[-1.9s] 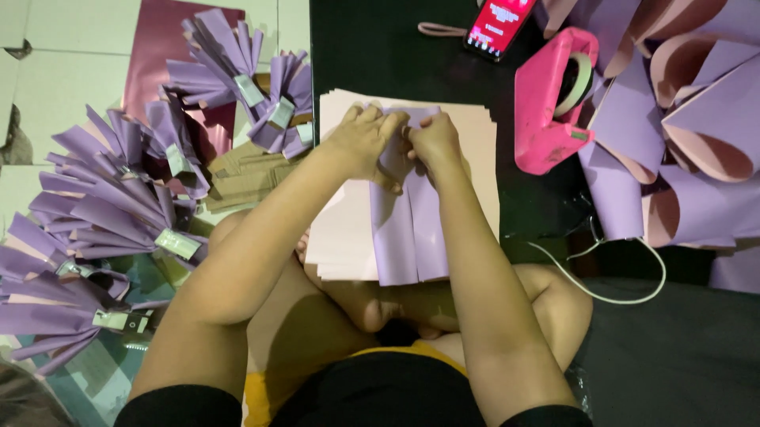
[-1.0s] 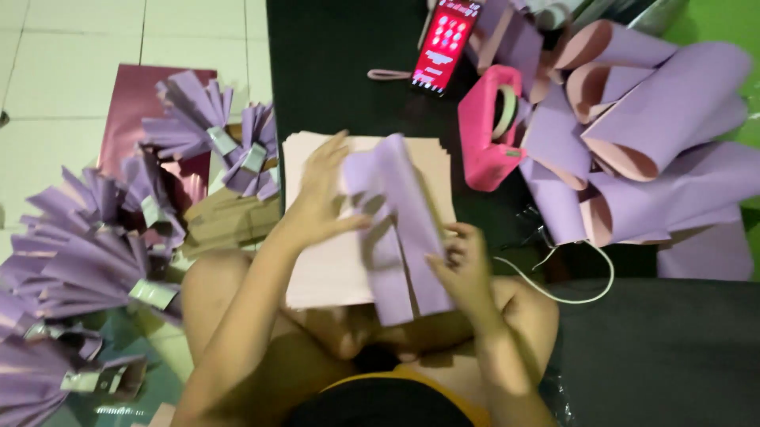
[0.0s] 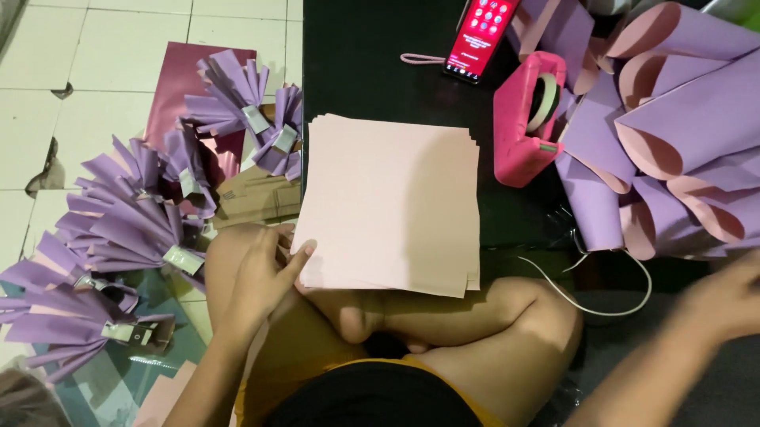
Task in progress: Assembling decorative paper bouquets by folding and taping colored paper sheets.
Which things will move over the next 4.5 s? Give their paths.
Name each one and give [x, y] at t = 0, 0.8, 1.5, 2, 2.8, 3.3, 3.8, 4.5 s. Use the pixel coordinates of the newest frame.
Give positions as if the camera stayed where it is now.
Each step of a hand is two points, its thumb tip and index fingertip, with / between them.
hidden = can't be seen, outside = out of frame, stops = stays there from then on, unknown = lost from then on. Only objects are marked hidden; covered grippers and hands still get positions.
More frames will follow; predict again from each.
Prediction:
purple and pink paper sheet: [386, 205] [400, 202] [412, 204] [404, 201] [398, 201] [388, 201] [385, 206] [386, 208]
left hand: [313, 251]/[294, 237] [341, 258]/[336, 252] [365, 234]/[368, 215] [372, 248]/[375, 192] [373, 242]/[373, 191] [373, 244]/[374, 186] [372, 246]/[375, 186] [376, 234]/[375, 180]
right hand: outside/[758, 250] [462, 270]/[473, 270] [467, 242]/[471, 227] [469, 225]/[463, 199] [452, 237]/[459, 198] [394, 236]/[402, 179] [389, 260]/[386, 198] [389, 263]/[391, 192]

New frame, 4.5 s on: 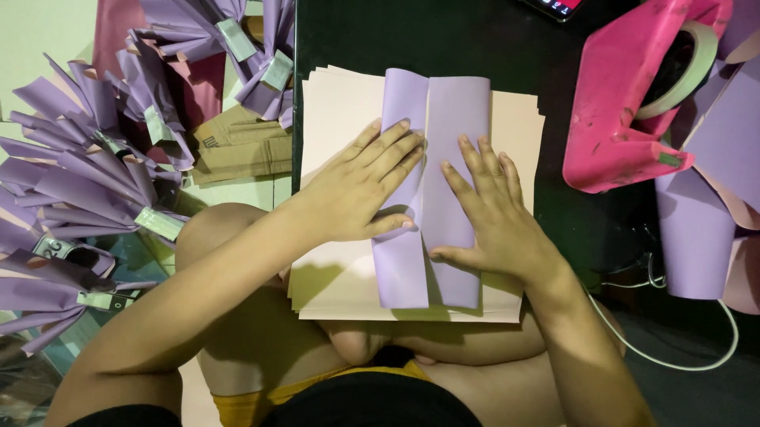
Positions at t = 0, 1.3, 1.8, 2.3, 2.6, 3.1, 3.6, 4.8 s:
purple and pink paper sheet: [432, 192] [433, 190] [437, 188] [467, 185] [463, 186] [461, 185] [464, 185] [471, 185]
left hand: [415, 227]/[420, 149] [422, 227]/[426, 147] [426, 223]/[425, 144] [427, 218]/[424, 139] [431, 221]/[428, 137] [432, 212]/[422, 127] [435, 208]/[423, 125] [434, 212]/[431, 126]
right hand: [427, 260]/[441, 165] [431, 244]/[453, 154] [488, 211]/[497, 151] [511, 321]/[511, 313] [417, 295]/[435, 252] [394, 322]/[402, 282] [408, 329]/[418, 269] [529, 254]/[572, 244]

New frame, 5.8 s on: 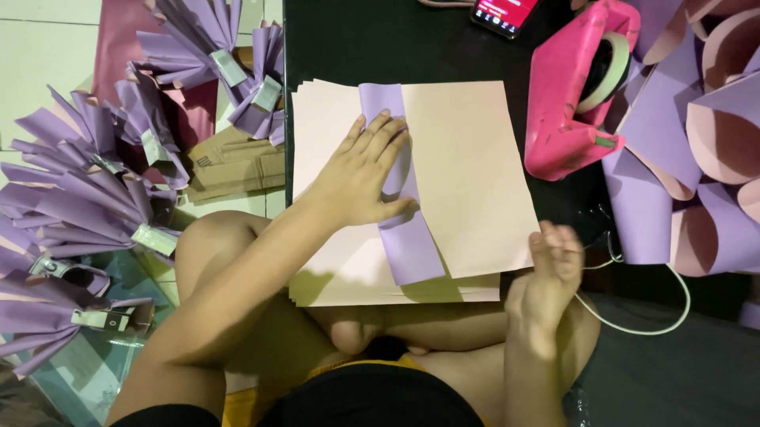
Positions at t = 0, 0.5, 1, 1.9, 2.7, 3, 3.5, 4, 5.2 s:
purple and pink paper sheet: [445, 180] [420, 178] stops
left hand: [413, 206]/[404, 131] [413, 208]/[404, 134] [412, 207]/[404, 134] [415, 207]/[409, 133] [416, 209]/[411, 134] [419, 209]/[414, 135] [418, 211]/[413, 134] [418, 211]/[414, 133] [416, 211]/[424, 144]
right hand: [534, 235]/[568, 232] [444, 227]/[445, 203] [416, 210]/[422, 145] [416, 208]/[422, 140] [421, 214]/[433, 143] [420, 214]/[431, 143] [423, 215]/[435, 142] [422, 215]/[434, 144] [432, 292]/[436, 218]

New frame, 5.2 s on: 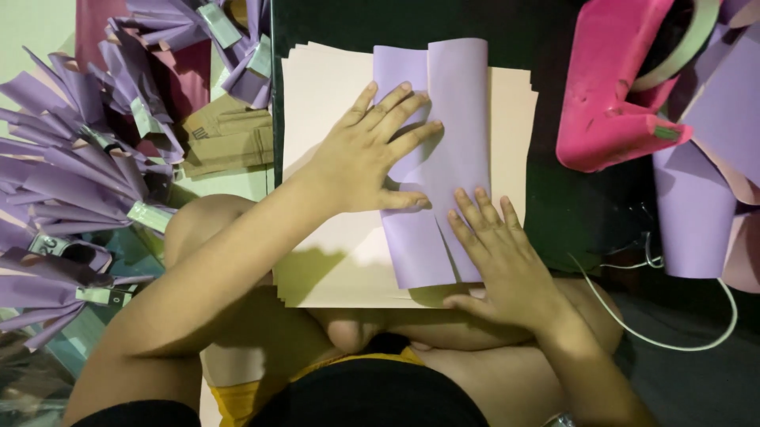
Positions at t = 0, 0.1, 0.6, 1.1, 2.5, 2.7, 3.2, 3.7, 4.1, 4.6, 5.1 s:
left hand: [425, 204]/[437, 124] [427, 203]/[439, 124] [432, 205]/[429, 102] [433, 205]/[430, 103] [428, 222]/[432, 103] [425, 227]/[433, 103] [436, 202]/[435, 105] [432, 155]/[443, 96] [432, 158]/[431, 78] stops
right hand: [439, 297]/[447, 214] [457, 278]/[450, 212] [438, 155]/[452, 88] [437, 161]/[449, 91] [436, 211]/[452, 133] [436, 212]/[454, 135] [436, 214]/[455, 136] [436, 214]/[454, 135] [450, 162]/[476, 92] [449, 168]/[473, 93] [448, 178]/[466, 97]

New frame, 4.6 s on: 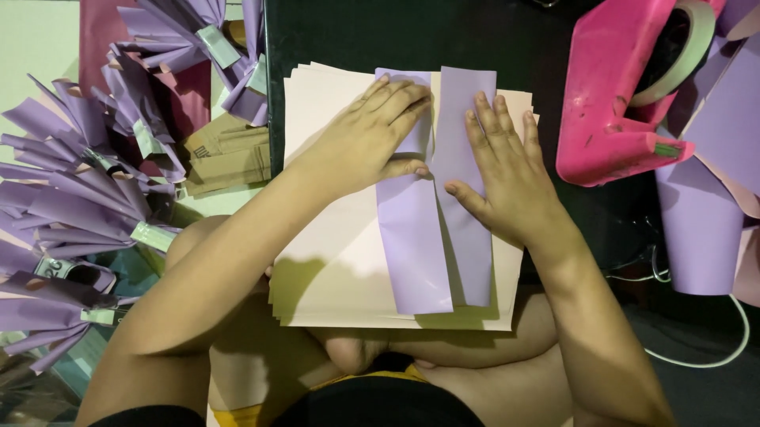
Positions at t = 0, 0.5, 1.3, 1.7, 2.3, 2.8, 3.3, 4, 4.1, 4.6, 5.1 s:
purple and pink paper sheet: [436, 190] [436, 190] [436, 190] [436, 190] [435, 189] [435, 187] [457, 211] [465, 288] [464, 287] [466, 250] [450, 220]
left hand: [426, 174]/[427, 100] [426, 178]/[428, 98] [427, 179]/[426, 98] [426, 178]/[429, 98] [426, 179]/[430, 97] [422, 176]/[429, 99] [442, 175]/[376, 68] [440, 264]/[431, 255] [435, 259]/[425, 255] [448, 217]/[433, 218] [436, 161]/[432, 132]
right hand: [446, 184]/[467, 112] [445, 194]/[461, 116] [444, 160]/[449, 101] [448, 168]/[449, 106] [423, 203]/[439, 118] [444, 188]/[467, 112] [490, 174]/[520, 118] [492, 257]/[535, 223] [490, 258]/[531, 220] [493, 220]/[524, 185] [467, 168]/[508, 120]

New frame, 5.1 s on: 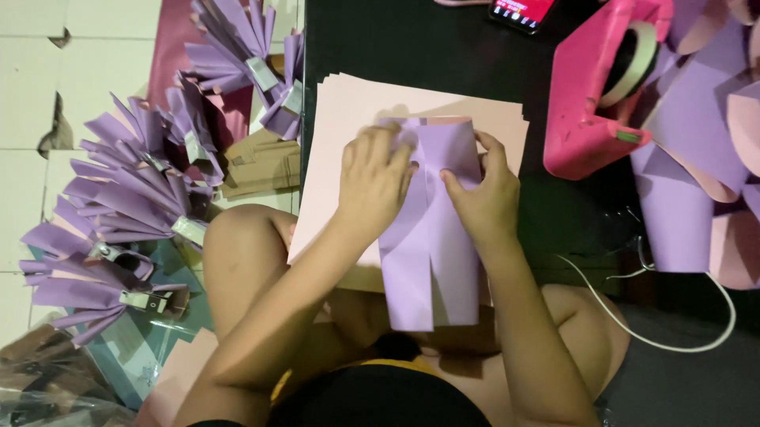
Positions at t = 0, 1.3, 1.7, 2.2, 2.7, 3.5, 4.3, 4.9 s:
left hand: [416, 169]/[410, 143] [412, 199]/[408, 146] [414, 203]/[408, 146] [411, 205]/[418, 162] [410, 204]/[422, 165] [413, 198]/[423, 158] [413, 195]/[424, 154] [417, 193]/[428, 129]
right hand: [445, 177]/[478, 135] [430, 189]/[417, 147] [429, 191]/[419, 139] [428, 189]/[423, 131] [573, 148]/[574, 112] [617, 153]/[608, 163] [446, 155]/[467, 129] [445, 152]/[455, 142]

